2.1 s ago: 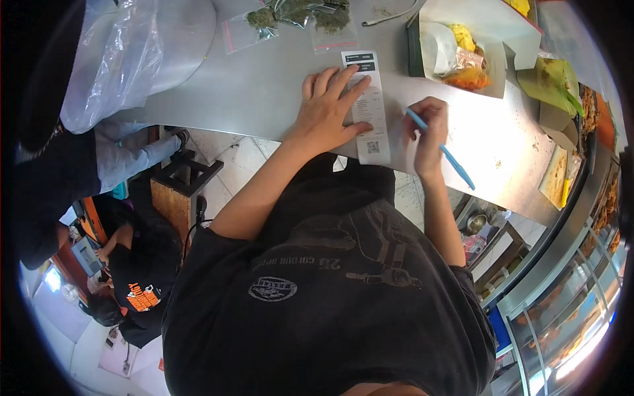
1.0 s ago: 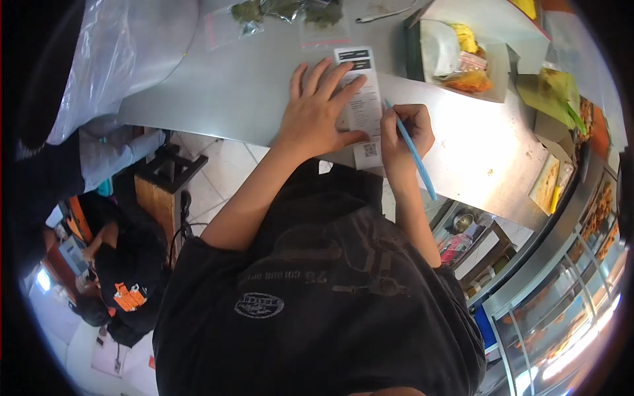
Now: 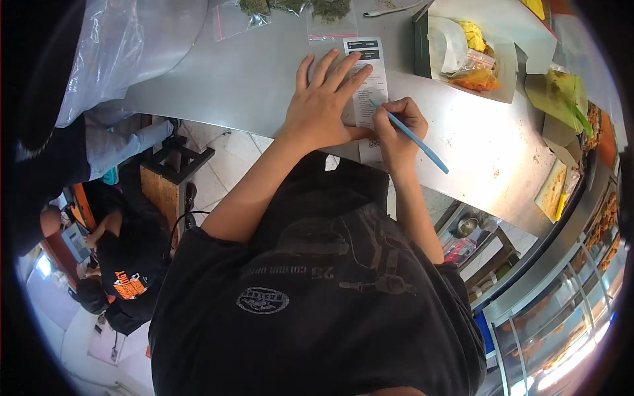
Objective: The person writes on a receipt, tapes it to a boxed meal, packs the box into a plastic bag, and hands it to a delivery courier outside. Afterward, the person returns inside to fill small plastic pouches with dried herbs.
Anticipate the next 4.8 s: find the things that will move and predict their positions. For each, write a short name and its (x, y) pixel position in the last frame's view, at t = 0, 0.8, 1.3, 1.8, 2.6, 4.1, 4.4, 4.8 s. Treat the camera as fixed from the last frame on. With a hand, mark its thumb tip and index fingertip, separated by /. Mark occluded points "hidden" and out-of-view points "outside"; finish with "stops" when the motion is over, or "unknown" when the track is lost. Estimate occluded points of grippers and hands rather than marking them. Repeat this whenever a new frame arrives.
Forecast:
blue pen: (412, 138) (404, 152) (402, 157) (366, 95) (373, 100) stops
white paper receipt: (369, 99) (371, 100) (371, 99) (365, 104) (361, 89) stops
red meal box: (477, 51) (477, 51) (477, 51) (480, 48) (457, 53) (474, 70) (471, 63) (251, 85)
left hand: (367, 128)/(371, 70) (364, 126)/(370, 71) (364, 127)/(369, 72) (385, 123)/(392, 58) (446, 50)/(410, 40) (458, 108)/(471, 76) (458, 99)/(473, 73) (237, 129)/(248, 89)
right hand: (378, 109)/(382, 112) (378, 122)/(384, 126) (376, 127)/(380, 131) (475, 97)/(476, 89) (503, 84)/(499, 61) (498, 118)/(505, 98) (508, 105)/(506, 94) outside

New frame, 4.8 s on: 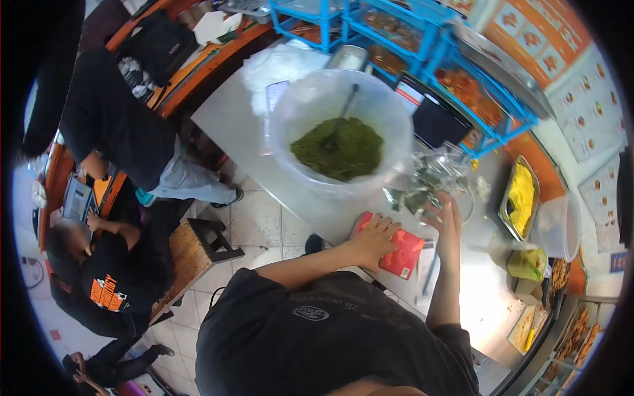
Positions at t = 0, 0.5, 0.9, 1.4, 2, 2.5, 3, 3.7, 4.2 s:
blue pen: (430, 271) (430, 271) (430, 271) (430, 271) (430, 271) (430, 271) (430, 271) (437, 263) (461, 244)
white paper receipt: (426, 269) (426, 269) (426, 269) (426, 269) (426, 269) (426, 269) (426, 269) (424, 268) (410, 253)
red meal box: (390, 247) (365, 230) (355, 226) (337, 200) (338, 177) (337, 174) (339, 172) (336, 177) (336, 177)
plastic-lined bucket of green herbs: (341, 139) (339, 135) (259, 106) (212, 94) stops
left hand: (378, 266)/(393, 249) (347, 251)/(362, 232) (346, 247)/(354, 227) (335, 224)/(339, 202) (336, 198)/(334, 177) (336, 198)/(338, 186) (340, 194)/(341, 189) (411, 259)/(432, 243) (400, 259)/(414, 246)
right hand: (449, 200)/(441, 193) (395, 152)/(390, 152) (299, 97)/(301, 100) (258, 62)/(268, 62) (361, 100)/(360, 104) (374, 158)/(372, 151) (347, 200)/(383, 181) (436, 263)/(443, 258) (418, 248)/(427, 242)

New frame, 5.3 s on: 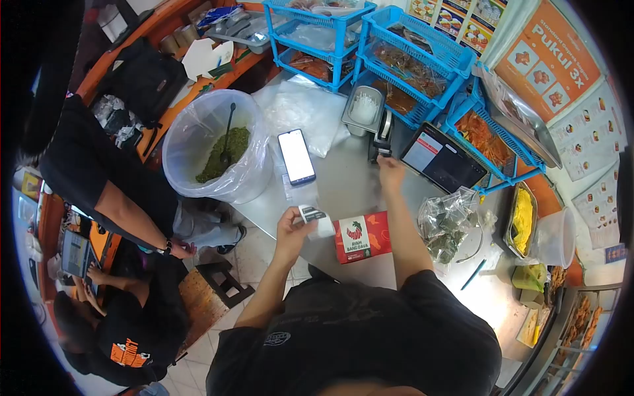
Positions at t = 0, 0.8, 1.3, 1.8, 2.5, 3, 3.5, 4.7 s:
white paper receipt: (316, 220) (364, 233) (334, 234) (340, 237) (376, 247) (373, 235) (383, 237) (401, 241)
red meal box: (364, 237) (364, 237) (364, 237) (364, 237) (364, 237) (367, 237) (370, 240) (395, 243)
left hand: (316, 223)/(311, 212) (354, 227)/(354, 206) (330, 227)/(327, 218) (332, 224)/(329, 219) (330, 236)/(330, 237) (327, 232)/(328, 234) (367, 240)/(367, 218) (381, 269)/(399, 260)
right hand: (380, 156)/(381, 163) (360, 210)/(358, 196) (379, 143)/(381, 145) (382, 155)/(386, 160) (398, 240)/(398, 211) (399, 224)/(403, 205) (398, 227)/(401, 209) (421, 232)/(421, 235)

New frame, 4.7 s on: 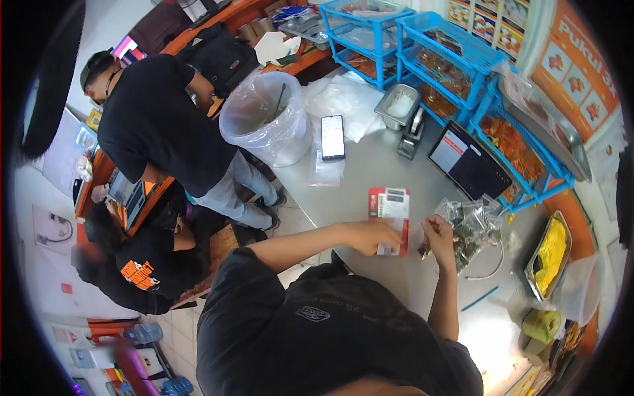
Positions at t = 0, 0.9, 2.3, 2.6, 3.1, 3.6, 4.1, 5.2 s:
white paper receipt: (392, 218) hidden (409, 220) stops
smartphone with lit screen: (333, 137) (335, 134) (368, 155) stops
clear plastic carrier bag: hidden (339, 96) (339, 96) (339, 96) (339, 96) (339, 101) (326, 87) (313, 185)
left hand: (375, 248)/(394, 245) (340, 148)/(325, 121) (339, 138)/(336, 125) (342, 139)/(336, 126) (339, 138)/(334, 127) (337, 138)/(334, 122) (340, 137)/(338, 119) (318, 190)/(297, 147)
right hand: (424, 223)/(424, 226) (351, 109)/(358, 112) (338, 122)/(350, 118) (347, 114)/(354, 116) (342, 122)/(341, 114) (333, 119)/(336, 117) (342, 61)/(339, 65) (371, 222)/(365, 198)

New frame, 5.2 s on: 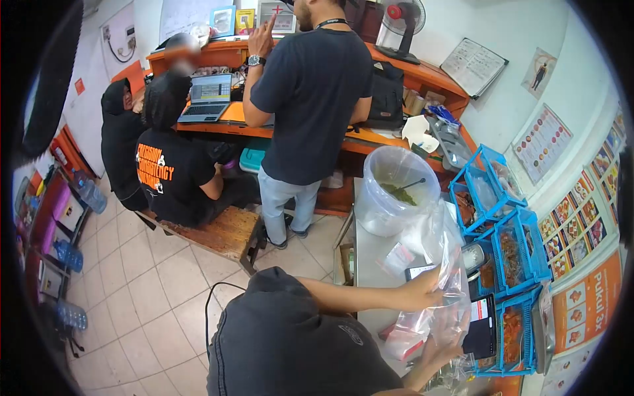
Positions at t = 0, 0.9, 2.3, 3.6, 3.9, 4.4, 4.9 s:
clear plastic carrier bag: (444, 287) (423, 322) (441, 295) (433, 298) (420, 280) (403, 291) (415, 295)
left hand: (443, 292)/(455, 258) (427, 347)/(408, 337) (412, 253)/(409, 263) (428, 284)/(433, 271) (399, 244)/(400, 239) (370, 253)/(380, 262) (416, 274)/(414, 264)
right hand: (462, 331)/(461, 315) (425, 317)/(421, 319) (475, 333)/(475, 330) (485, 305)/(481, 290) (452, 307)/(456, 298) (437, 318)/(443, 307) (452, 292)/(454, 291)

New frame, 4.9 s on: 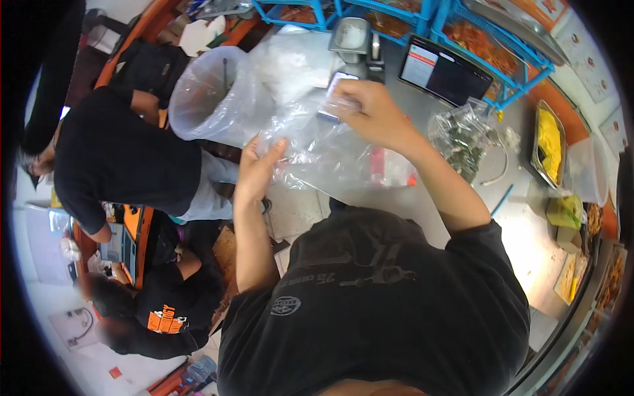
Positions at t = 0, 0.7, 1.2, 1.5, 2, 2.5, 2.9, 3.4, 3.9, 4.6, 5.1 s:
red meal box: (392, 164) (392, 164) (392, 164) (392, 164) (392, 164) (392, 164) (390, 151) (416, 128) stops
clear plastic carrier bag: (322, 148) (321, 135) (297, 144) (315, 150) (322, 133) (302, 131) (273, 125) (358, 144) (344, 153) (331, 117) (337, 116)
left hand: (287, 144)/(279, 134) (272, 168)/(258, 166) (250, 145)/(245, 147) (263, 153)/(257, 149) (298, 154)/(308, 147) (246, 154)/(242, 139) (240, 159)/(225, 137) (323, 161)/(309, 131) (316, 150)/(317, 129) outside outside
right hand: (335, 110)/(338, 103) (392, 82)/(387, 74) (356, 136)/(354, 114) (362, 85)/(359, 85) (367, 59)/(343, 55) (360, 117)/(368, 105) (390, 122)/(409, 112) (401, 98)/(401, 85) (377, 156)/(374, 138) (330, 131)/(331, 115) (364, 111)/(369, 99)

